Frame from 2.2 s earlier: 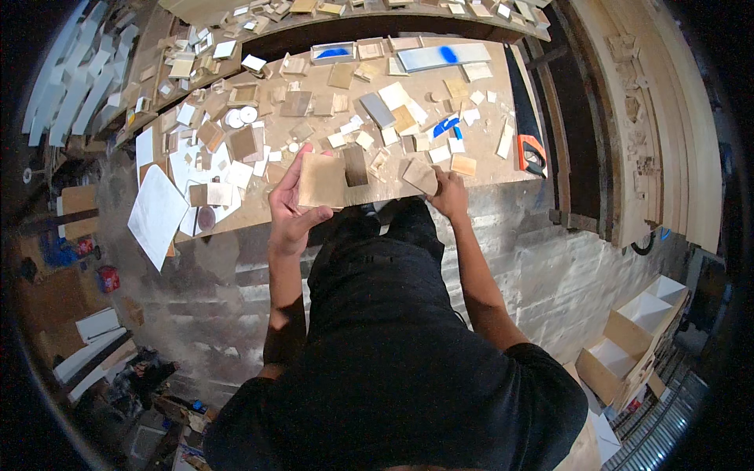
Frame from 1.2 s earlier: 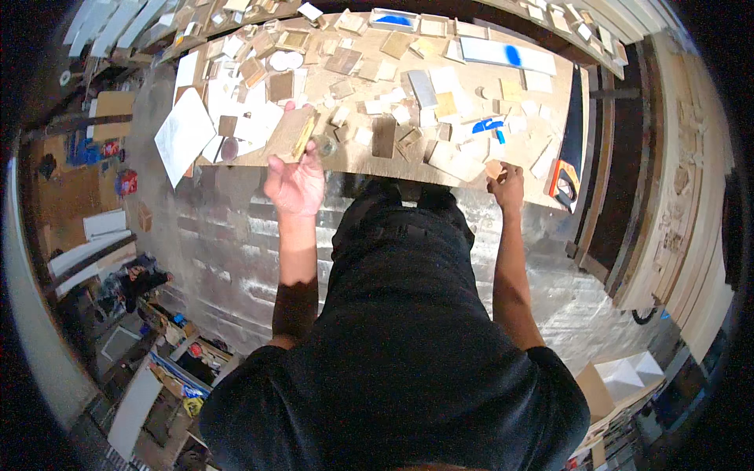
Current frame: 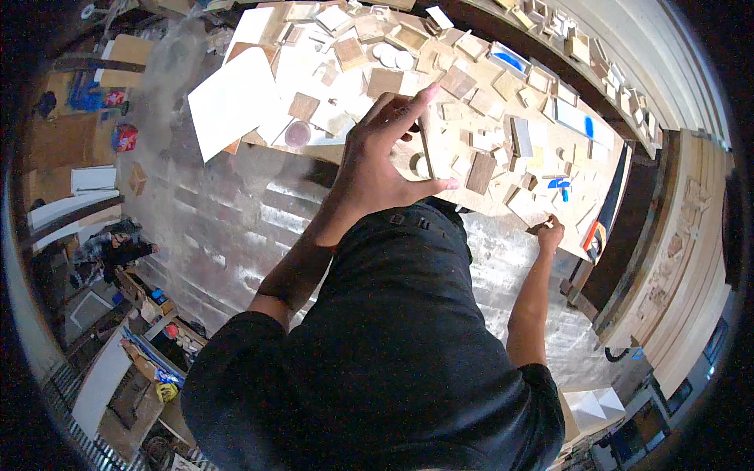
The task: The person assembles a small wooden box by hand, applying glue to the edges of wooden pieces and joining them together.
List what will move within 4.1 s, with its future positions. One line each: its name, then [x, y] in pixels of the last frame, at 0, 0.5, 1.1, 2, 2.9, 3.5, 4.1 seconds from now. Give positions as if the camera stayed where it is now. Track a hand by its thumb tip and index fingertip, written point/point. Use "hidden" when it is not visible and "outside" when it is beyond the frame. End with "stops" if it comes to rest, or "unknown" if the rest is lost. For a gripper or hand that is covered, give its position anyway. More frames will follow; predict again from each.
thick square wooden block: [434, 144] [454, 140] [530, 183] [507, 192] [490, 178] [480, 188] [474, 195]
small thin tan wooden panel: [540, 226] [543, 232] [615, 174] [544, 180] [528, 157] [527, 184] [518, 196]
left hand: [451, 178]/[441, 85] [466, 162]/[461, 102] [521, 155]/[543, 160] [512, 200]/[541, 153] [464, 115]/[521, 159] [467, 130]/[518, 177] [465, 139]/[514, 196]
right hand: [546, 225]/[551, 215] [544, 228]/[546, 226] [612, 188]/[617, 177] [548, 191]/[554, 173] [561, 169]/[543, 150] [536, 223]/[524, 138] [523, 233]/[518, 136]

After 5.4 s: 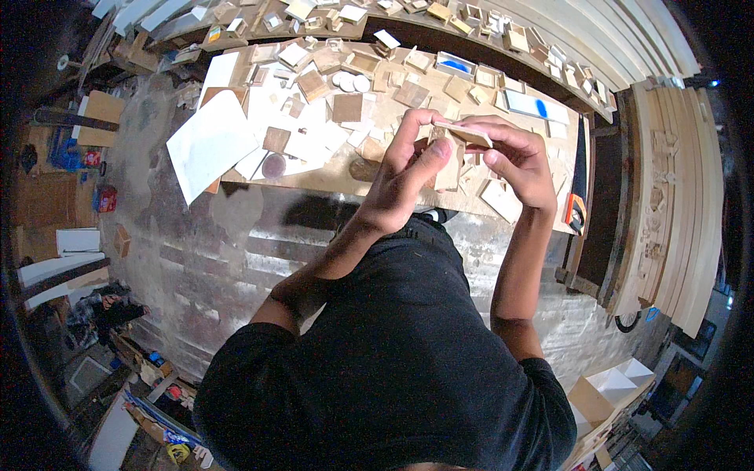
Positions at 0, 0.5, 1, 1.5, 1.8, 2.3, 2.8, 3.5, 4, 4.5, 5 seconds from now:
thick square wooden block: [444, 162] [446, 167] [449, 174] [448, 169] [450, 167] [455, 165] [453, 163] [362, 143] [351, 155] [337, 168] [336, 161]
small thin tan wooden panel: [464, 133] [466, 136] [465, 141] [465, 134] [463, 134] [467, 135] [462, 135] [467, 194] hidden hidden hidden
thin glue applicator stick: hidden hidden hidden hidden hidden hidden hidden hidden [423, 173] [411, 178] [406, 181]
left hand: [442, 141]/[442, 124] [451, 152]/[447, 127] [453, 156]/[446, 133] [437, 132]/[453, 134] [433, 124]/[469, 142] [446, 136]/[452, 133] [456, 148]/[451, 132] [341, 127]/[366, 132] [325, 138]/[358, 141] [311, 154]/[342, 156] [312, 145]/[344, 151]
right hand: [484, 157]/[470, 128] [484, 146]/[468, 130] [484, 151]/[470, 133] [485, 146]/[469, 131] [483, 141]/[468, 132] [485, 144]/[470, 134] [476, 143]/[464, 128] [474, 192]/[477, 193] [438, 175]/[444, 173] [414, 178]/[419, 175] [415, 181]/[415, 178]

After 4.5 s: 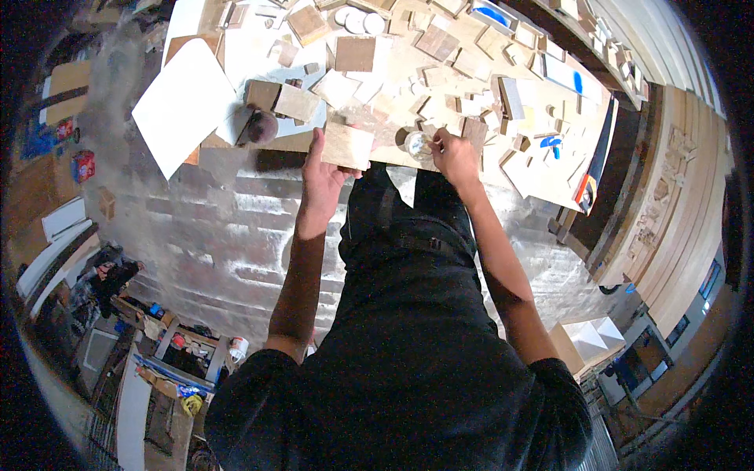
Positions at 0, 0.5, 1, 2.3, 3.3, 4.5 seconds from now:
left hand: [314, 132]/[352, 128] [314, 120]/[355, 121] [303, 130]/[347, 126] [308, 128]/[349, 124] [328, 134]/[365, 137] [318, 139]/[357, 139]
right hand: [432, 144]/[438, 140] [433, 147]/[432, 142] [435, 149]/[439, 146] [451, 146]/[456, 144] [436, 144]/[434, 140] [451, 149]/[450, 145]

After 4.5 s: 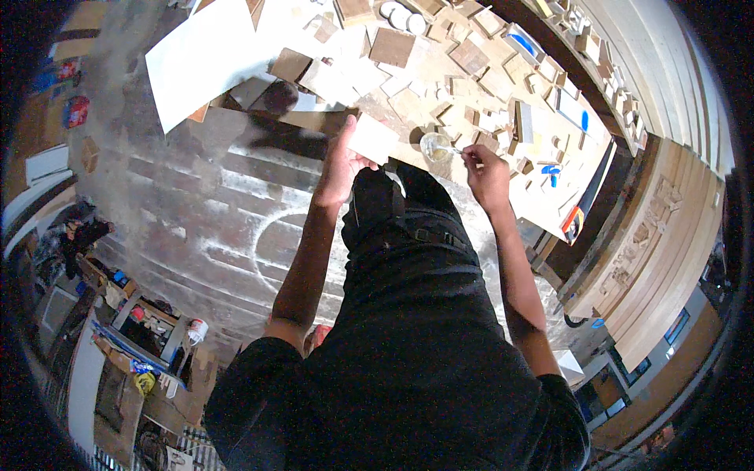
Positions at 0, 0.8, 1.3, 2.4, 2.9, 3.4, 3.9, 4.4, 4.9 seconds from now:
thick square wooden block: [373, 139] [471, 152] [502, 194] [520, 206] [515, 197] [514, 210] [515, 215] [530, 227] [558, 234]
thin glue applicator stick: [451, 150] [525, 192] [521, 219] [528, 241] [523, 241] [558, 208] [559, 225] [572, 237] [600, 240]
left hand: [348, 117]/[383, 127] [472, 105]/[484, 116] [523, 141]/[517, 164] [543, 152]/[537, 174] [539, 145]/[532, 165] [547, 160]/[536, 171] [541, 156]/[534, 183] [561, 176]/[550, 203] [591, 194]/[576, 211]
right hand: [467, 157]/[466, 153] [539, 204]/[546, 194] [540, 223]/[540, 216] [547, 247]/[547, 242] [540, 248]/[542, 245] [565, 229]/[567, 226] [568, 239]/[578, 241] [577, 248]/[585, 257] [598, 254]/[607, 262]

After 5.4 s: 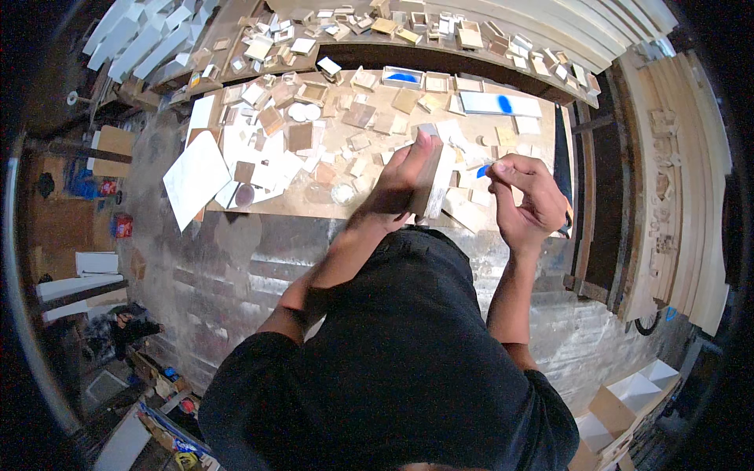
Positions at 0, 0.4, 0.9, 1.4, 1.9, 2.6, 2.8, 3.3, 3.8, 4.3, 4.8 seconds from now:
thick square wooden block: [431, 179] [464, 187] [479, 188] [483, 195] [483, 196] [488, 208] [489, 214] [482, 211] [441, 192] [390, 172] [368, 163]
thin glue applicator stick: [472, 153] [502, 164] [519, 167] [514, 177] [514, 193] [517, 183] [514, 198] [515, 175] [472, 158] [407, 138] [400, 139]
left hand: [418, 123]/[446, 155] [460, 132]/[481, 164] [481, 152]/[484, 152] [485, 163]/[491, 159] [484, 151]/[493, 179] [491, 180]/[493, 183] [491, 168]/[494, 191] [480, 159]/[494, 182] [431, 141]/[455, 162] [374, 117]/[407, 136] [357, 104]/[392, 131]
right hand: [493, 174]/[499, 170] [520, 178]/[522, 173] [536, 176]/[535, 171] [528, 191]/[535, 187] [529, 200]/[538, 200] [531, 200]/[539, 199] [528, 206]/[536, 203] [528, 195]/[536, 194] [491, 176]/[499, 174] [429, 157]/[434, 153] [414, 170]/[421, 168]

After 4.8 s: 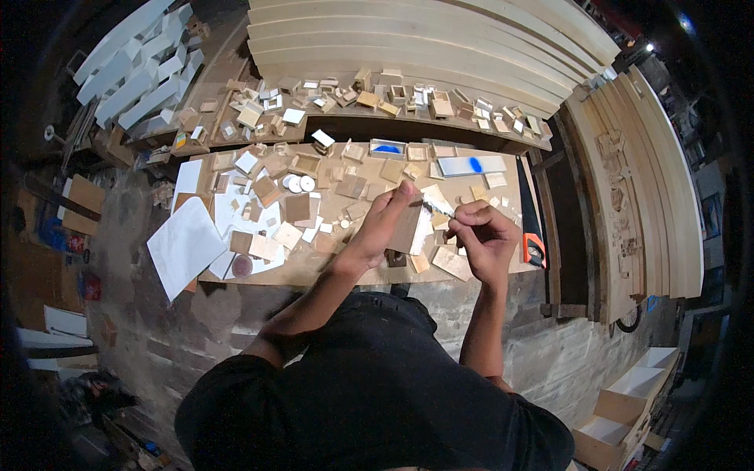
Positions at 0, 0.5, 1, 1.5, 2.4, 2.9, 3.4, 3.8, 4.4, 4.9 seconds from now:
thick square wooden block: [409, 227] [397, 226] [400, 218] [399, 221] [383, 225] [383, 238] [373, 246] [313, 243] [301, 235] [316, 229]
thin glue applicator stick: [438, 206] [416, 210] [404, 218] [401, 195] [365, 209] [374, 199] [379, 198] [348, 248] stops
left hand: [403, 179]/[423, 200] [392, 176]/[414, 198] [394, 172]/[415, 195] [394, 176]/[415, 197] [370, 185]/[394, 202] [373, 202]/[395, 217] [364, 212]/[382, 225] [302, 227]/[312, 228] [297, 236]/[298, 224] [331, 252]/[317, 210]
right hand: [451, 229]/[458, 227] [436, 231]/[444, 231] [430, 237]/[437, 237] [432, 218]/[438, 215] [411, 238]/[417, 240] [417, 228]/[422, 226] [415, 222]/[416, 222] [376, 257]/[379, 257] [404, 250]/[412, 242] [416, 265]/[425, 254]

